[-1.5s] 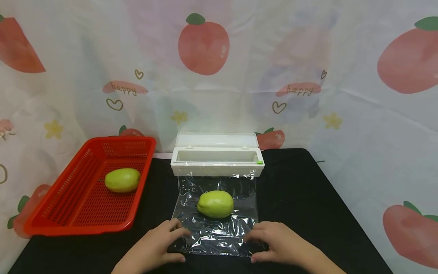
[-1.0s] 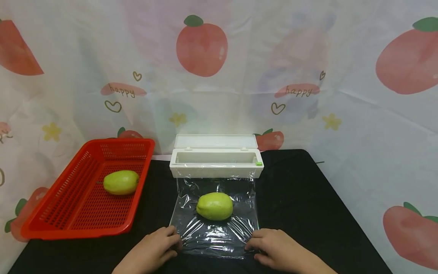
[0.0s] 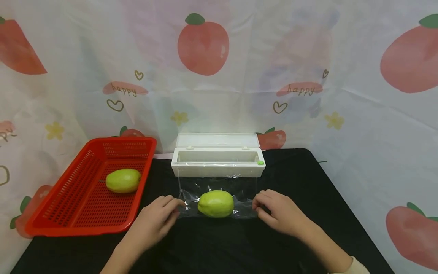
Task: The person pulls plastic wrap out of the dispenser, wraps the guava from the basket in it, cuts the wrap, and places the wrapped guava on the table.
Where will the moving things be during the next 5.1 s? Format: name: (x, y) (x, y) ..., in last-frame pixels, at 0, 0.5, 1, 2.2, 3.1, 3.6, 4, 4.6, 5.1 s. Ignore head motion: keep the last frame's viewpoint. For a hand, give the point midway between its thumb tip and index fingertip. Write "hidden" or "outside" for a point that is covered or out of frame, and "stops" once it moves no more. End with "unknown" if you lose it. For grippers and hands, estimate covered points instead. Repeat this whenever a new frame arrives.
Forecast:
green guava: (216, 204) (216, 204) (216, 204) (218, 194) (218, 190) (216, 185) (217, 184) (218, 181) (218, 180)
clear plastic wrap sheet: (217, 198) (217, 200) (219, 197) (217, 190) (217, 185) (216, 182) (217, 182) (218, 179) (218, 178)
left hand: (189, 210) (193, 196) (207, 195) (229, 195) (226, 189) (215, 184) (221, 183) (223, 177) (222, 174)
right hand: (263, 209) (260, 196) (256, 194) (236, 197) (228, 188) (229, 184) (230, 186) (231, 181) (231, 177)

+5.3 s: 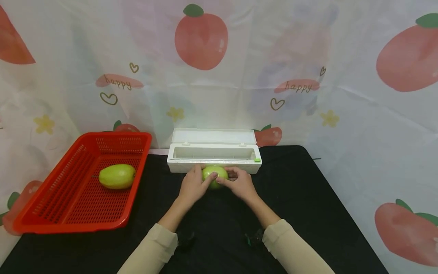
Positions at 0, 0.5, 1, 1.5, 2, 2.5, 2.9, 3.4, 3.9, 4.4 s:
left hand: (219, 170) (219, 169) (223, 179) (223, 176) (222, 175) (222, 174) (223, 173) (224, 173) (201, 163) (184, 158)
right hand: (227, 174) (228, 173) (228, 175) (233, 180) (225, 175) (228, 173) (228, 171) (239, 174) (259, 164) (265, 157)

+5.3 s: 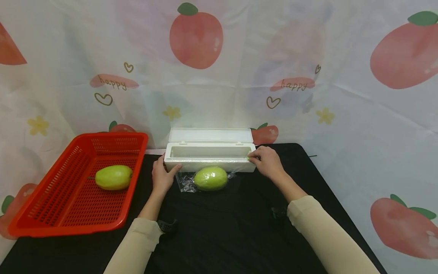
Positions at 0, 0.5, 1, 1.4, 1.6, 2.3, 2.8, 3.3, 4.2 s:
right hand: (256, 158) (246, 158) (244, 158) (241, 158) (241, 158) (231, 158) (228, 157) (215, 157) (176, 158)

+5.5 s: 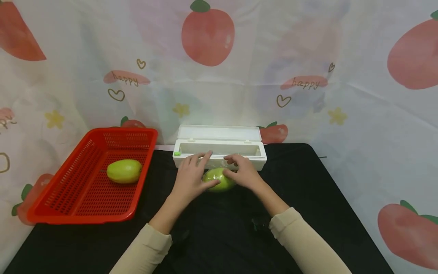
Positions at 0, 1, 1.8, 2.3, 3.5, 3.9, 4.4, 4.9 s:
green guava: (218, 180) (220, 180) (219, 178) (219, 180) (220, 180) (221, 181) (222, 186) (218, 192)
clear plastic wrap sheet: (218, 178) (222, 179) (221, 177) (220, 180) (220, 180) (222, 181) (221, 186) (216, 192)
left hand: (223, 167) (231, 177) (228, 170) (229, 174) (229, 175) (230, 177) (229, 179) (215, 174)
right hand: (230, 165) (243, 173) (228, 197) (247, 179) (230, 193) (223, 205) (230, 180) (228, 192)

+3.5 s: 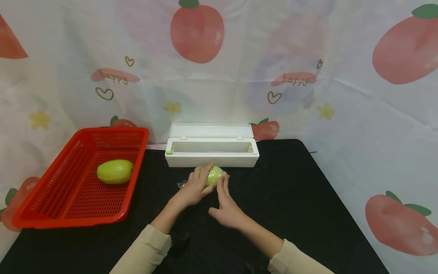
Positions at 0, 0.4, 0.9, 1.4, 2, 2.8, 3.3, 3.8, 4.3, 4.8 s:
green guava: (213, 177) (215, 178) (216, 183) (212, 189) (215, 188) (220, 189) (219, 190) stops
clear plastic wrap sheet: (214, 177) (215, 178) (214, 183) (209, 189) (215, 188) (218, 189) (219, 190) (217, 190) stops
left hand: (222, 173) (224, 174) (222, 176) (208, 172) (217, 185) (218, 171) (221, 170) (216, 172) (218, 169) (219, 177)
right hand: (223, 190) (217, 202) (224, 177) (222, 189) (222, 188) (223, 191) (224, 189) (223, 189) (223, 194) (220, 198)

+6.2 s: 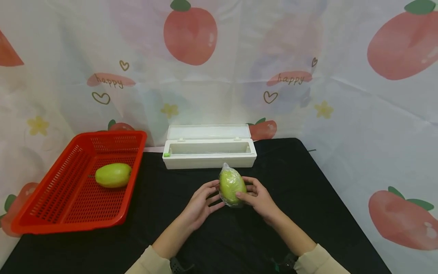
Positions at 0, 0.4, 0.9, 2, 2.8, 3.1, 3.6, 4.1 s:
green guava: (232, 186) (253, 182) (274, 179) (284, 180) (280, 178) (286, 178) stops
clear plastic wrap sheet: (232, 186) (253, 182) (274, 179) (284, 180) (280, 179) (286, 177) stops
left hand: (225, 184) (247, 179) (270, 177) (279, 179) (242, 166) (212, 159) (186, 149) (190, 148)
right hand: (247, 185) (269, 180) (290, 178) (301, 178) (282, 161) (254, 155) (241, 148) (237, 146)

